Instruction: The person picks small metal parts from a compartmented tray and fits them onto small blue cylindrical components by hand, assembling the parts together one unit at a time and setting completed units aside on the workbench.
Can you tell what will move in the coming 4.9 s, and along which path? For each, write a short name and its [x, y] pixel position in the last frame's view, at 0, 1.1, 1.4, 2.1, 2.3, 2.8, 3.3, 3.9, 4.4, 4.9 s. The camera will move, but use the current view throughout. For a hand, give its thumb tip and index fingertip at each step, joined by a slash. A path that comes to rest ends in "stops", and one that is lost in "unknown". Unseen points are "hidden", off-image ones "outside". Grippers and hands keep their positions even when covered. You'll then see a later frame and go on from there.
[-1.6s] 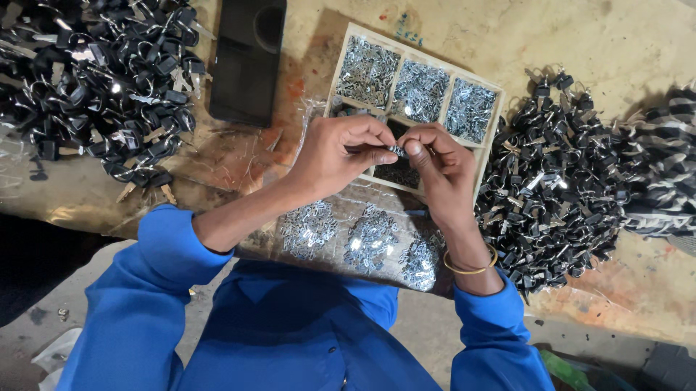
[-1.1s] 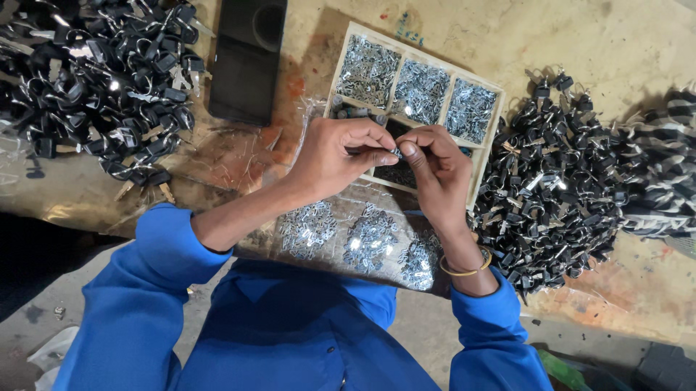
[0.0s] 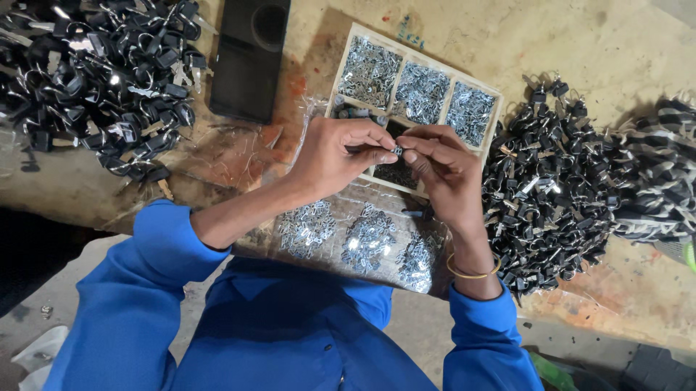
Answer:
small metal lock cylinder with blue end: [397, 150] [398, 151] [398, 150] [397, 149] [402, 149] [395, 156] [295, 222] [302, 277] [315, 279] [303, 280]
left hand: [392, 157]/[392, 147] [391, 157]/[391, 147] [391, 156]/[391, 146] [391, 157]/[391, 147] [391, 156]/[392, 146] [386, 162]/[380, 150] [285, 229]/[288, 210] [297, 286]/[297, 270] [313, 289]/[311, 271] [301, 288]/[298, 275]
right hand: [407, 156]/[403, 140] [408, 153]/[405, 143] [408, 154]/[404, 140] [411, 155]/[405, 138] [440, 155]/[441, 128] [420, 238]/[426, 231] [320, 294]/[327, 269] [330, 289]/[328, 282] [328, 284]/[343, 272] [321, 287]/[317, 275]

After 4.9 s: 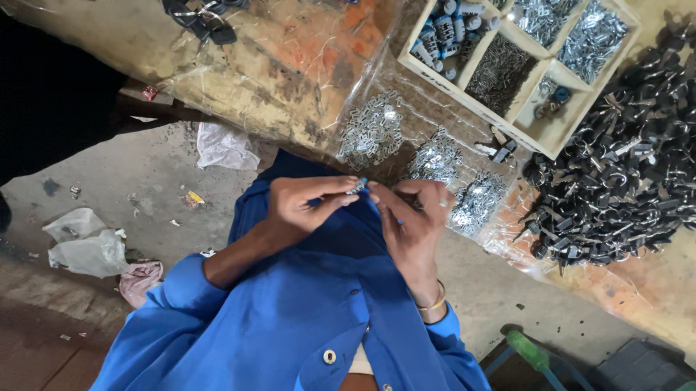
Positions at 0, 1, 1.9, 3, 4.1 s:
small metal lock cylinder with blue end: [357, 186] [359, 189] [362, 190] [389, 214] [384, 196]
left hand: [353, 194]/[354, 178] [353, 200]/[353, 183] [358, 198]/[359, 183] [384, 221]/[387, 206] [383, 203]/[384, 186]
right hand: [373, 199]/[374, 183] [366, 201]/[378, 197] [399, 194]/[401, 188] [427, 217]/[448, 199] [405, 218]/[409, 210]

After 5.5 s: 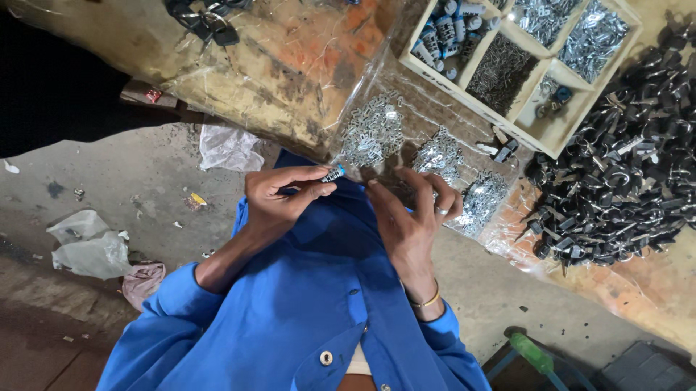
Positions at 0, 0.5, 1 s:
small metal lock cylinder with blue end: [333, 174] [346, 181] [378, 194]
left hand: [333, 178]/[331, 163] [346, 185]/[344, 169] [377, 198]/[378, 182]
right hand: [368, 194]/[373, 181] [376, 202]/[381, 186] [403, 204]/[408, 199]

